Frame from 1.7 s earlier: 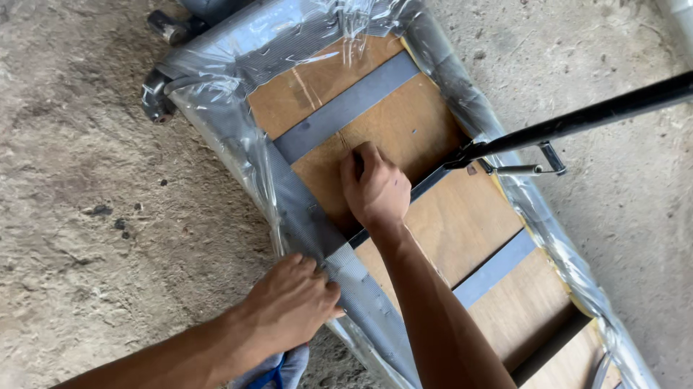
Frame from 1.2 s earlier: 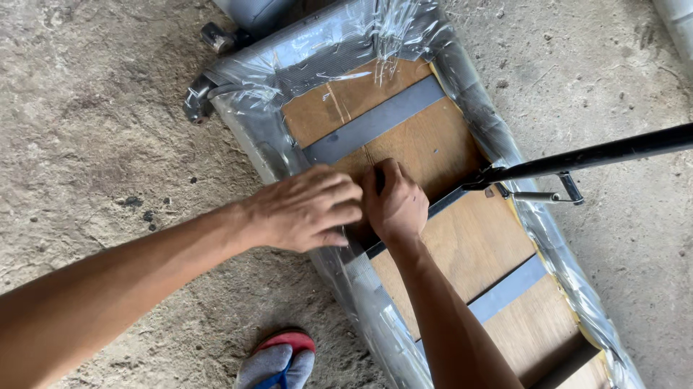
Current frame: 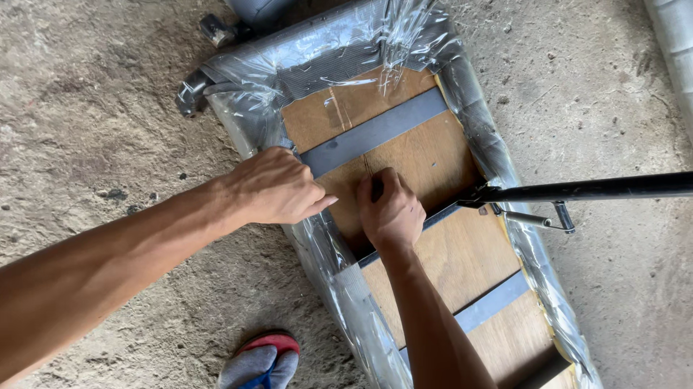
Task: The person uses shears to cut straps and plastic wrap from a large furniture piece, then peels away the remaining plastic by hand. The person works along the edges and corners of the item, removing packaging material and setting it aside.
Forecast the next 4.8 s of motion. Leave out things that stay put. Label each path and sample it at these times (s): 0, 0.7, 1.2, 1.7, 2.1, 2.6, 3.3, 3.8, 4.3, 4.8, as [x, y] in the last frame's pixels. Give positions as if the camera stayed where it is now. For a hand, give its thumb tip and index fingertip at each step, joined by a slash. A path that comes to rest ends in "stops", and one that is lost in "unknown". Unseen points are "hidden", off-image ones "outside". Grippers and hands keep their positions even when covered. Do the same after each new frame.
clear plastic wrap: [292, 86] [297, 83] [293, 72] [296, 71] [286, 72] [283, 75] [304, 53] [323, 45] [345, 49] [350, 35]
left hand: [326, 200]/[282, 206] [302, 204]/[290, 197] [308, 165]/[278, 153] [326, 157]/[284, 159] [330, 152]/[290, 161] [255, 177]/[232, 196] [305, 115]/[287, 69] [344, 124]/[334, 78] [337, 56]/[332, 57] [368, 90]/[374, 59]
right hand: [367, 177]/[377, 185] [365, 183]/[374, 191] [365, 182]/[375, 190] [366, 182]/[376, 190] [343, 185]/[376, 181] stops

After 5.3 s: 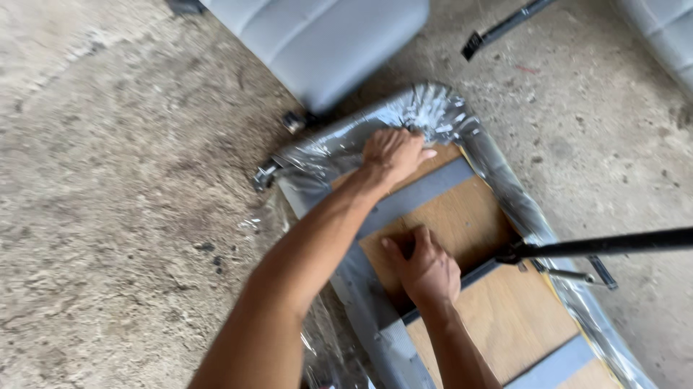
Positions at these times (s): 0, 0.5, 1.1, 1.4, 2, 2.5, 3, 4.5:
clear plastic wrap: [384, 121] [383, 116] [395, 116] [391, 117] [399, 130] [403, 122] [419, 120] [423, 123]
left hand: [433, 154]/[408, 148] [424, 124]/[408, 141] [402, 152]/[386, 136] [394, 137]/[386, 138] [399, 164]/[381, 164] [406, 140]/[385, 148] [412, 147]/[396, 135] [423, 141]/[405, 147]
right hand: [384, 240]/[410, 242] [382, 242]/[410, 243] [382, 240]/[407, 244] [401, 235]/[415, 233] [401, 183]/[434, 168] [398, 182]/[431, 169] [398, 186]/[432, 173] [418, 170]/[446, 166]

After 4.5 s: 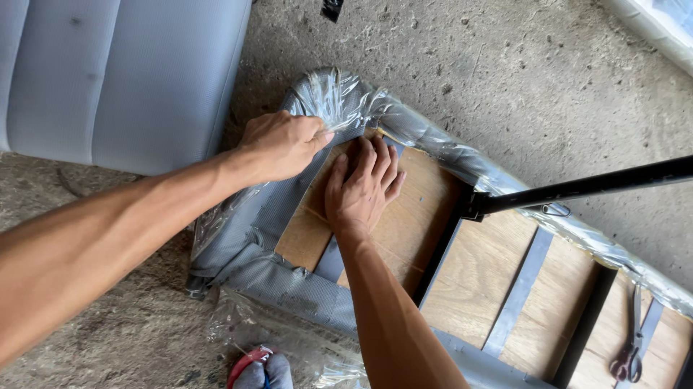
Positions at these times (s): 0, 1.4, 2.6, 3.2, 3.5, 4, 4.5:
clear plastic wrap: [319, 110] [296, 137] [306, 118] [306, 134] [305, 138] [292, 145] [293, 146]
left hand: [331, 134]/[315, 144] [287, 182]/[257, 131] [271, 156]/[287, 145] [212, 133]/[195, 118] [288, 220]/[266, 185] [243, 163]/[239, 165] [244, 159]/[242, 164]
right hand: [341, 158]/[365, 138] [428, 259]/[431, 244] [331, 200]/[326, 174] [306, 174]/[314, 170] [312, 177]/[315, 171] [318, 174]/[319, 160] [302, 263]/[304, 264]

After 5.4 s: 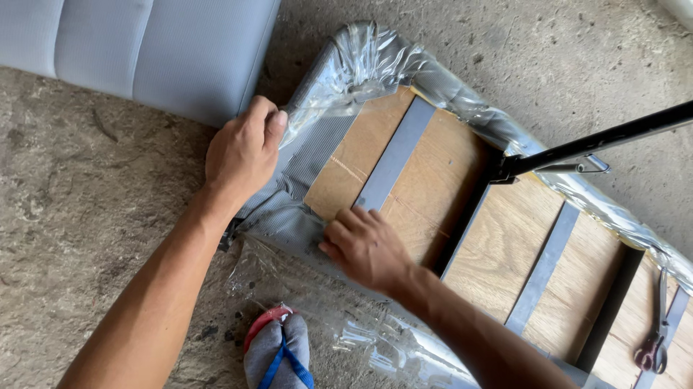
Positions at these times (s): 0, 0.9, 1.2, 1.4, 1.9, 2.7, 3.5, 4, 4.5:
clear plastic wrap: [330, 92] [352, 87] [352, 81] [354, 85] [353, 84] [354, 73] [342, 58] [354, 43] [359, 47]
left hand: [282, 112]/[274, 120] [371, 155]/[368, 138] [347, 57]/[320, 40] [352, 62]/[323, 48] [356, 64]/[314, 48] [352, 57]/[322, 49] outside/[322, 15] [309, 61]/[311, 54] [324, 67]/[320, 61]
right hand: [324, 243]/[336, 240] [380, 79]/[388, 109] [362, 91]/[387, 114] [363, 93]/[384, 113] [366, 92]/[377, 110] [365, 79]/[370, 109] [372, 36]/[367, 68] [428, 37]/[422, 55] [379, 82]/[408, 79]

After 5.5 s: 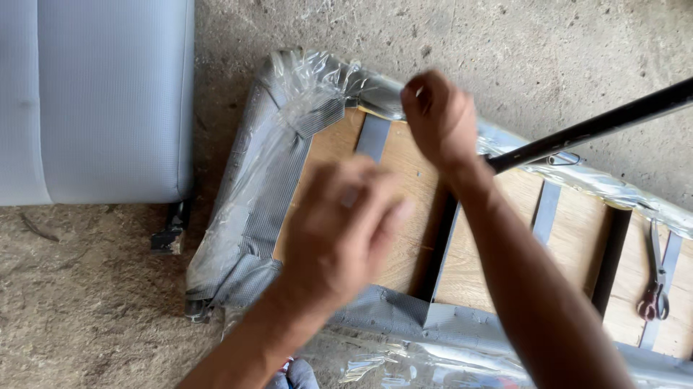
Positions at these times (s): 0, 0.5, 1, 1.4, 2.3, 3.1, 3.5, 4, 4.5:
clear plastic wrap: [298, 97] [291, 99] [290, 96] [292, 96] [294, 102] [291, 98] [287, 89] stops
left hand: [398, 193]/[382, 168] [338, 85]/[341, 94] [331, 70]/[341, 90] [327, 81]/[345, 90] [335, 78]/[341, 91] [317, 82]/[325, 99] [303, 84]/[313, 104] [296, 82]/[310, 100] [305, 90]/[312, 101]
right hand: [403, 90]/[406, 92] [382, 167]/[387, 145] [380, 167]/[385, 145] [379, 166]/[386, 143] [376, 145]/[390, 123] [345, 101]/[357, 97] [333, 97]/[341, 92] [334, 89]/[340, 90] [332, 89]/[341, 91]

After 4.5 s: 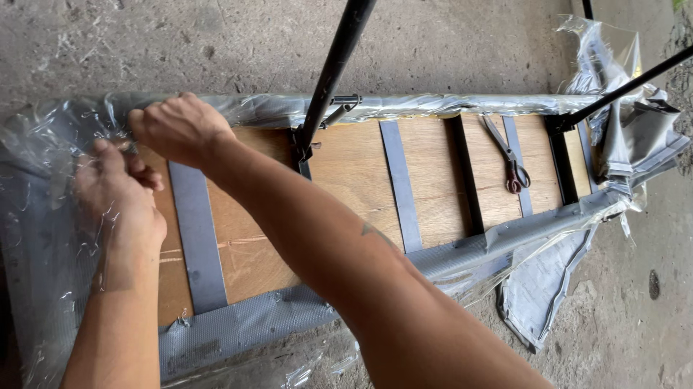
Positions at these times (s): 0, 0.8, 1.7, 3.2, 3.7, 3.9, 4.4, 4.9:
clear plastic wrap: [81, 143] [118, 142] [128, 138] [98, 156] [432, 108] stops
left hand: [102, 137]/[122, 145] [115, 112]/[145, 114] [140, 129]/[103, 80] [205, 153]/[190, 136] [317, 246]/[333, 215] [391, 224]/[417, 200] [511, 209]/[518, 195] [498, 212]/[514, 194]
right hand: [141, 124]/[153, 122] [151, 119]/[164, 115] [177, 86]/[199, 91] [366, 224]/[368, 224] [460, 191]/[462, 187] [505, 183]/[506, 180] [584, 164]/[584, 172] [591, 164]/[588, 167]

